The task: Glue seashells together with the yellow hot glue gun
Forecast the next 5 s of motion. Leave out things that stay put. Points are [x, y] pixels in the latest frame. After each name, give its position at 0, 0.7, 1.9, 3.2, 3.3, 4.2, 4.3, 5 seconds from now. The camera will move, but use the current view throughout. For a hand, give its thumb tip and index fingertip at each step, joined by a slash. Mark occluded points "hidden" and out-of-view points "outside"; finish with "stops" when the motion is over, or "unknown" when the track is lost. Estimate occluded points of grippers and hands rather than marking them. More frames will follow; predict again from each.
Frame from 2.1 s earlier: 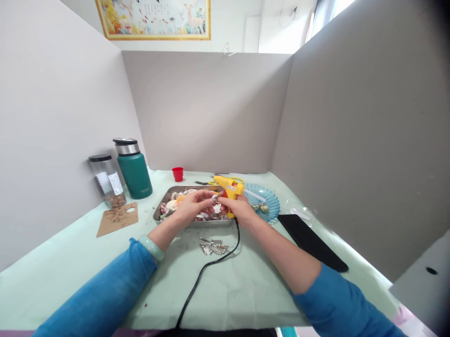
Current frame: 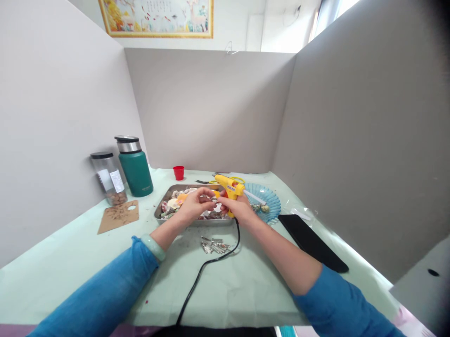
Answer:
small pale seashell: [214, 198] [215, 196] [216, 201] [205, 195] [205, 195] [211, 197] [213, 198] [214, 199]
left hand: [217, 205]/[213, 198] [216, 195]/[211, 194] [218, 206]/[214, 207] [204, 196]/[203, 191] [204, 196]/[203, 192] [213, 198]/[209, 196] [214, 200]/[210, 198] [216, 200]/[214, 200]

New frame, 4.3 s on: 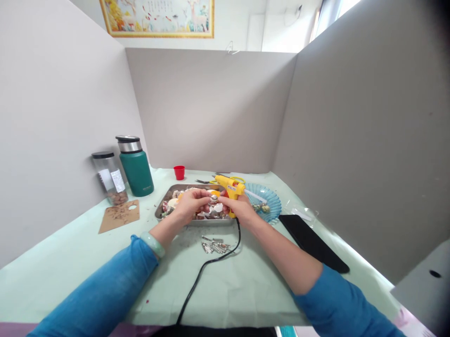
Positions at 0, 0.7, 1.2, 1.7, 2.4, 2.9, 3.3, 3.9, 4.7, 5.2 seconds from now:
yellow hot glue gun: [232, 187] [232, 186] [234, 186] [244, 177] [250, 175] [232, 187] [229, 188] stops
left hand: [214, 200]/[210, 198] [216, 200]/[214, 200] [214, 197]/[211, 198] [232, 199]/[232, 201] [223, 195]/[228, 197] [204, 201]/[209, 199] [218, 198]/[213, 202] [220, 196]/[211, 207] stops
right hand: [217, 198]/[222, 196] [218, 197]/[223, 195] [220, 195]/[225, 194] [229, 185]/[229, 186] [236, 180]/[239, 181] [218, 197]/[221, 197] stops

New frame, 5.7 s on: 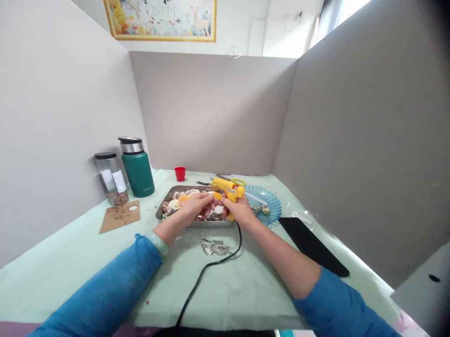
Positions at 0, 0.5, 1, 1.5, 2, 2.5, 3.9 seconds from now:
left hand: [216, 196]/[216, 204] [216, 217]/[217, 213] [199, 207]/[205, 207] [208, 206]/[209, 210] [219, 214]/[222, 210] [220, 205]/[217, 201] [205, 214]/[209, 216]

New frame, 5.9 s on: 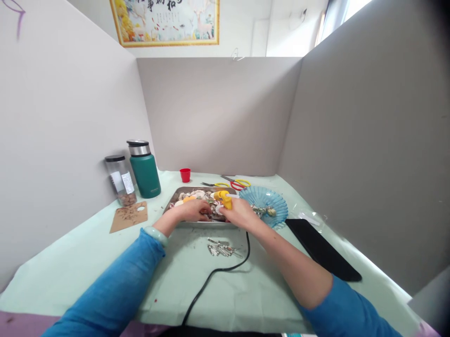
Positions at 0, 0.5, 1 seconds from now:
left hand: [208, 220]/[212, 218] [215, 221]/[213, 218] [208, 207]/[200, 212]

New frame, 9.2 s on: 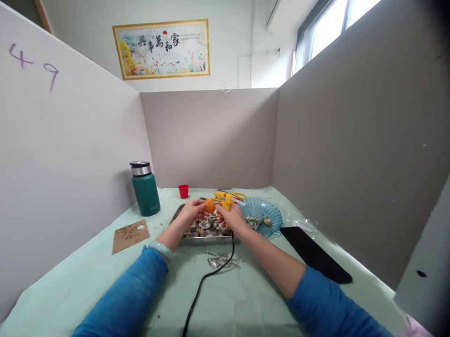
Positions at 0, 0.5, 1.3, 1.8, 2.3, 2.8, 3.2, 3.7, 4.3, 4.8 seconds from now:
orange scallop shell: [210, 206] [211, 212] [214, 213] [215, 210] [213, 209] hidden hidden hidden hidden [198, 223]
left hand: [209, 204]/[207, 205] [211, 208]/[209, 210] [219, 219]/[216, 209] [218, 218]/[215, 206] [213, 215]/[211, 205] [211, 225]/[218, 219] [207, 217]/[214, 215] [207, 224]/[214, 221] [208, 220]/[212, 220] [210, 208]/[210, 207]
right hand: [216, 205]/[217, 206] [217, 211]/[219, 210] [218, 214]/[219, 210] [220, 213]/[221, 207] [221, 213]/[221, 207] [219, 212]/[220, 208] [220, 212]/[221, 208] [220, 212]/[222, 208] [220, 212]/[221, 208] [221, 208]/[223, 206]

